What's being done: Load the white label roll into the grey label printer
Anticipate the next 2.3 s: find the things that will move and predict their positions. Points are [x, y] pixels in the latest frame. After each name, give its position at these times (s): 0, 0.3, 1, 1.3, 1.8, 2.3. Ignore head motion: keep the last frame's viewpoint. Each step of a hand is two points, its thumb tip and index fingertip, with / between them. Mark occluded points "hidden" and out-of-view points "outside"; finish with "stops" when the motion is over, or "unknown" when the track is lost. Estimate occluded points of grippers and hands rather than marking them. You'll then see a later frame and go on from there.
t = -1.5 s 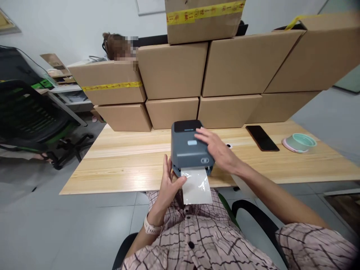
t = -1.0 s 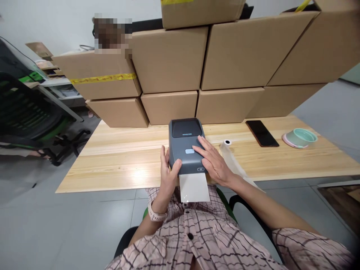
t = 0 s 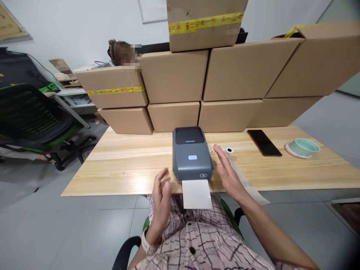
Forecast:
grey label printer with hinged lid: [191, 154] [191, 154] [189, 136] stops
large white label roll: hidden hidden [189, 147] [189, 147] [188, 147] [218, 130]
left hand: [168, 179]/[167, 169] [173, 168]/[171, 154] [177, 148]/[174, 137] [177, 151]/[174, 142] [176, 152]/[178, 145] [176, 152]/[178, 143]
right hand: [214, 165]/[210, 147] [213, 167]/[209, 151] [200, 102]/[209, 81] [192, 103]/[204, 78] [190, 155]/[175, 133] [217, 139]/[207, 113]

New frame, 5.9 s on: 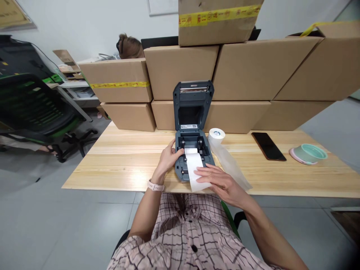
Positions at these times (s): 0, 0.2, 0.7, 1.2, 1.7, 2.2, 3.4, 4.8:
grey label printer with hinged lid: [192, 133] [192, 133] [194, 137] [194, 153] [193, 132] stops
small white label roll: [191, 151] [192, 151] [192, 151] hidden hidden hidden [191, 150] [237, 152]
left hand: [184, 149]/[178, 139] [180, 152]/[170, 139] [195, 198]/[203, 197] [184, 161]/[171, 149] [188, 186]/[184, 197] [192, 186]/[190, 198] [182, 150]/[178, 133] [182, 151]/[179, 133]
right hand: [206, 186]/[195, 185] [219, 192]/[206, 174] [222, 82]/[198, 92] [206, 164]/[207, 144] [206, 166]/[197, 159] [206, 168]/[201, 154] [192, 153]/[185, 153] [217, 143]/[208, 133]

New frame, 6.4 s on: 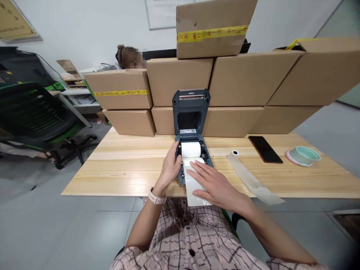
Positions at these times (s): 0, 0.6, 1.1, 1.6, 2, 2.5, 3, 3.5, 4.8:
grey label printer with hinged lid: [191, 136] [191, 136] [194, 151] [193, 156] [194, 156] [194, 157] [194, 157] [195, 157] [192, 136]
left hand: [181, 155]/[181, 141] [201, 186]/[204, 172] [191, 200]/[200, 197] [187, 164]/[172, 149] [186, 175]/[170, 160] [197, 197]/[189, 206] [170, 178]/[173, 181] [179, 178]/[174, 161] [179, 155]/[179, 148]
right hand: [193, 193]/[185, 171] [226, 107]/[219, 98] [223, 146]/[207, 133] [212, 178]/[203, 165] [215, 176]/[204, 167] [212, 174]/[202, 165] [202, 174]/[195, 163] [216, 173]/[213, 156] [189, 152]/[180, 139]

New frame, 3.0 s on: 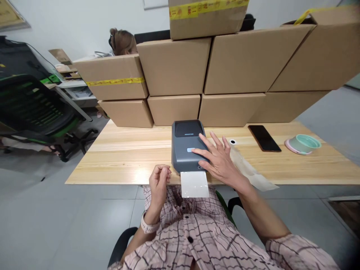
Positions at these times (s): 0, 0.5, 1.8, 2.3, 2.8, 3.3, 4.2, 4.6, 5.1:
grey label printer with hinged lid: [190, 146] [190, 146] [188, 126] stops
large white label roll: hidden hidden [186, 138] [199, 129] [208, 127] stops
small white label roll: [232, 143] [232, 143] [232, 143] [232, 143] [232, 143] [232, 143] [187, 145] stops
left hand: [165, 167]/[169, 170] [174, 167]/[169, 150] [175, 145]/[176, 139] [175, 145]/[178, 141] [174, 145]/[178, 140] [175, 145]/[178, 139] [176, 144]/[175, 136] [179, 143]/[180, 136] [181, 143]/[180, 134]
right hand: [196, 162]/[190, 153] [211, 161]/[209, 146] [184, 142]/[176, 129] [202, 138]/[185, 111] [206, 131]/[205, 114] [232, 148]/[226, 147] [193, 158]/[183, 157] [195, 192]/[182, 162] [196, 172]/[186, 168]

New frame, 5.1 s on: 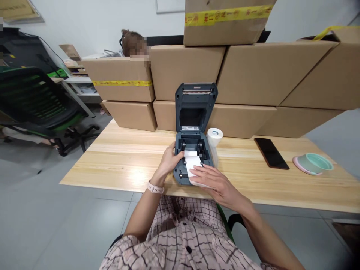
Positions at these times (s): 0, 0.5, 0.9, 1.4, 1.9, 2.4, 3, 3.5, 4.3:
grey label printer with hinged lid: [193, 133] [193, 133] [193, 133] [194, 154] [193, 156] [194, 159] [194, 159] [196, 145] [194, 134]
left hand: [185, 151]/[184, 141] [185, 151]/[182, 139] [202, 199]/[210, 185] [182, 193]/[187, 190] [189, 163]/[173, 146] [196, 196]/[187, 207] [166, 175]/[170, 170] [180, 149]/[176, 139] [179, 153]/[182, 144]
right hand: [200, 186]/[189, 180] [203, 188]/[185, 181] [239, 90]/[230, 82] [214, 158]/[202, 146] [208, 170]/[199, 157] [207, 170]/[198, 160] [210, 171]/[205, 156] [222, 132]/[219, 114] [190, 153]/[185, 157]

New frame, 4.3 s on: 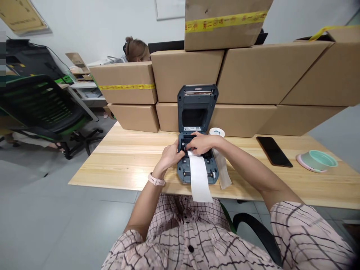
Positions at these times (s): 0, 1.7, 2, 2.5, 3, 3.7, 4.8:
grey label printer with hinged lid: [197, 134] [197, 134] [197, 134] [197, 134] [197, 134] [197, 139] [196, 155]
large white label roll: [217, 135] [200, 138] [194, 148] [194, 148] [194, 148] [194, 148] hidden
small white label roll: [194, 152] [234, 154] stops
left hand: [182, 152]/[184, 144] [181, 151]/[185, 142] [181, 151]/[183, 141] [183, 150]/[183, 137] [183, 149]/[180, 138] [191, 179]/[171, 160] [193, 194]/[188, 196]
right hand: [193, 153]/[188, 156] [201, 148]/[195, 134] [189, 158]/[187, 146] [194, 187]/[188, 168] [187, 197]/[186, 171] [227, 109]/[208, 99] [211, 169]/[202, 157]

